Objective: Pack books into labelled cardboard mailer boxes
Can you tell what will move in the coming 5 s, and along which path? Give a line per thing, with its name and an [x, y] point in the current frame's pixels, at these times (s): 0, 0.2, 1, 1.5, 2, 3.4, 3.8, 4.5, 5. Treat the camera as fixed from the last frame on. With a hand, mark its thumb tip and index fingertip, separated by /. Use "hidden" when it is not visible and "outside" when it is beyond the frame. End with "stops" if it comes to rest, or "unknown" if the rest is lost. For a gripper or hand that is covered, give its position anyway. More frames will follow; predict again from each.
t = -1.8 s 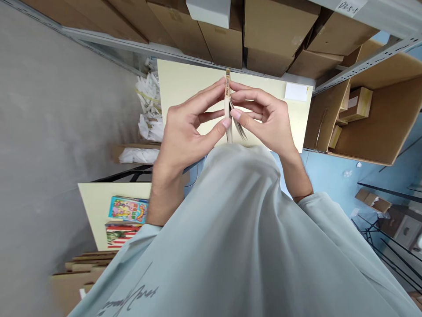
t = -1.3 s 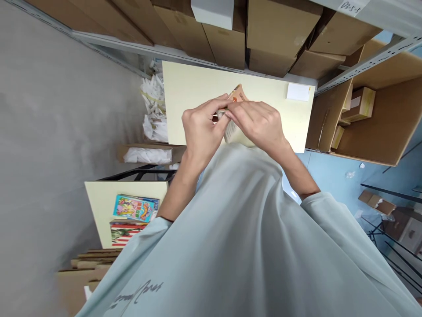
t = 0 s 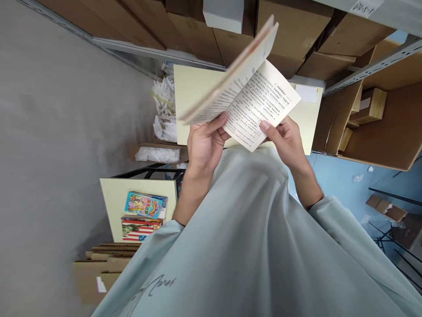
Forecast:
small pink paperback book: [243, 95] [239, 89] [238, 92] [232, 96] [245, 103] [228, 92] [233, 93] [234, 95] [238, 96]
left hand: [229, 107]/[224, 104] [228, 109]/[225, 109] [226, 103]/[226, 108] [211, 112]/[189, 89] [243, 147]/[233, 112] [209, 125]/[201, 101] [216, 127]/[204, 102] [217, 124]/[202, 97] [226, 128]/[209, 99]
right hand: [263, 121]/[256, 119] [263, 119]/[255, 117] [255, 116]/[248, 113] [251, 117]/[242, 111] [250, 119]/[244, 107] [261, 119]/[245, 112] [255, 118]/[245, 110] [264, 111]/[246, 103] [257, 111]/[243, 106]

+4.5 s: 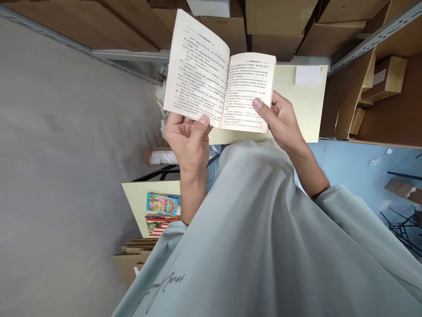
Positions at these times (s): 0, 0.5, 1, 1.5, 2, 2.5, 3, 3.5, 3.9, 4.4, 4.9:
small pink paperback book: [223, 84] [229, 86] [212, 87] [186, 92] [184, 89] [181, 89] stops
white foam wrapping sheet: hidden hidden hidden [180, 130] [180, 130] [180, 130] [180, 130] [180, 130] [180, 130] [168, 133] [174, 147]
white foam scrap with brown tape: hidden hidden hidden hidden hidden hidden hidden hidden hidden [143, 130] [144, 144]
left hand: [208, 119]/[191, 91] [220, 122]/[201, 94] [211, 122]/[195, 103] [187, 118]/[192, 116] [184, 107]/[183, 97] [173, 122]/[174, 120] [167, 138]/[164, 135] [163, 138]/[161, 137] [162, 125]/[160, 126] [153, 135]/[153, 134] [149, 143]/[150, 142]
right hand: [255, 97]/[238, 92] [248, 99]/[235, 96] [229, 97]/[224, 96] [188, 94]/[202, 101] [193, 100]/[196, 98] [182, 108]/[189, 109] [145, 127]/[157, 127] [155, 134]/[156, 134] [153, 133]/[155, 134] [144, 132]/[149, 132] [146, 138]/[152, 138]

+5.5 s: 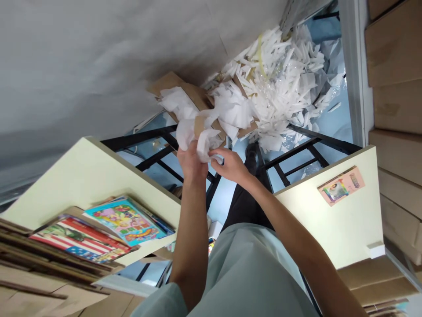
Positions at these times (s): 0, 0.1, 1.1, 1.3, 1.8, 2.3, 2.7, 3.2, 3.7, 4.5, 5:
white foam wrapping sheet: [203, 139] [205, 140] [227, 171] [230, 178] [239, 179] [235, 174] [229, 163] [288, 204] [356, 270] [400, 301] [400, 301]
white foam scrap with brown tape: [196, 129] [198, 132] [246, 122] [245, 125] [205, 151] [235, 134] [303, 90] [360, 102] [406, 131] [366, 181] [296, 151]
left hand: [201, 137]/[194, 133] [205, 137]/[197, 132] [221, 170]/[218, 170] [225, 167]/[222, 165] [232, 161]/[230, 163] [222, 136]/[223, 142] [204, 145]/[209, 146] [272, 178]/[262, 176] [361, 238]/[353, 224] [353, 201]/[330, 160] unknown
right hand: [211, 160]/[206, 158] [214, 153]/[214, 147] [233, 129]/[234, 133] [232, 126]/[232, 129] [229, 157]/[229, 156] [252, 154]/[253, 157] [285, 134]/[278, 134] [341, 141]/[318, 142] [410, 179]/[381, 170] [370, 232]/[337, 217] [302, 199]/[297, 197]

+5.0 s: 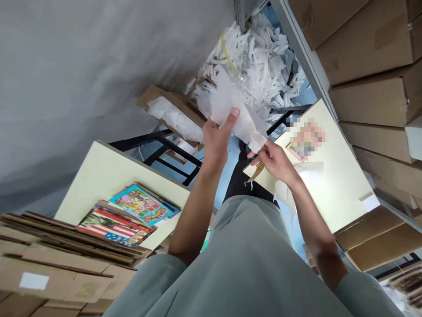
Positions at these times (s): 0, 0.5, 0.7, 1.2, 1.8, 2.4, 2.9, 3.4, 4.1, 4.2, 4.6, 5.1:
white foam wrapping sheet: [293, 183] [293, 183] [293, 183] [293, 183] [293, 183] [293, 183] [293, 183] [293, 183] [293, 183] [293, 183] [293, 183] [309, 188]
white foam scrap with brown tape: [234, 110] [229, 99] [229, 92] [236, 66] [237, 77] [229, 86] [260, 75] [247, 86] [247, 68] [234, 51] [275, 108] hidden
right hand: [252, 149]/[251, 150] [247, 131]/[261, 111] [233, 136]/[240, 109] [242, 105]/[242, 112] [259, 102]/[252, 117] [243, 108]/[250, 117] [292, 99]/[284, 110] [245, 141]/[234, 86] [236, 70]/[245, 47] [239, 71]/[248, 40] [310, 187]/[313, 176] [317, 184]/[317, 174]

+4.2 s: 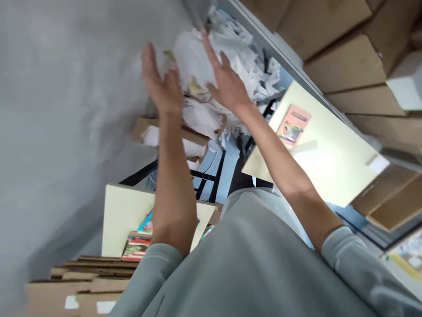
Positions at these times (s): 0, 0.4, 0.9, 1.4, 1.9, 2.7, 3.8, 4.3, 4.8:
white foam wrapping sheet: [300, 157] [300, 157] [297, 167] [321, 170] [320, 167] [325, 167] [352, 173] [317, 168] [326, 169]
white foam scrap with brown tape: [194, 60] [248, 105] hidden hidden hidden hidden hidden hidden hidden
left hand: [172, 60]/[149, 46] [276, 161]/[269, 147] [301, 165]/[298, 158] [314, 161]/[310, 157] [318, 175]/[316, 173] [314, 174]/[311, 176] [333, 154]/[320, 157] [299, 158]/[297, 160] [330, 172]/[327, 158]
right hand: [204, 81]/[201, 46] [308, 169]/[308, 157] [316, 162]/[314, 153] [338, 181]/[338, 175] [346, 176]/[342, 171] [352, 173]/[346, 174] [383, 180]/[369, 176] unknown

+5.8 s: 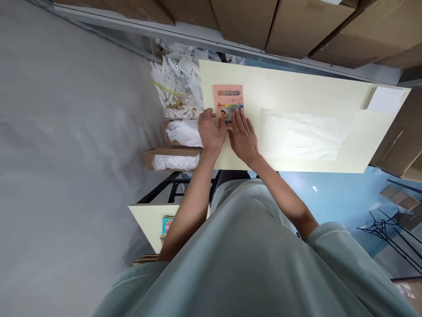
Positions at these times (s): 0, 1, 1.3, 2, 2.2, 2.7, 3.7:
small pink paperback book: [229, 104] [281, 134] [282, 132] [282, 132] [282, 132] [282, 132] [285, 141]
white foam wrapping sheet: [305, 135] [305, 135] [303, 134] [331, 137] [320, 134] [274, 136] [282, 139]
left hand: [223, 115]/[216, 110] [267, 140]/[267, 140] [280, 138]/[280, 133] [323, 138]/[319, 138] [305, 132]/[298, 138] [256, 130]/[249, 137] [279, 139]/[276, 137]
right hand: [228, 129]/[229, 113] [290, 139]/[290, 139] [330, 141]/[334, 141] [344, 148]/[343, 143] [306, 153]/[300, 146] [292, 144]/[292, 139] [287, 145]/[290, 145]

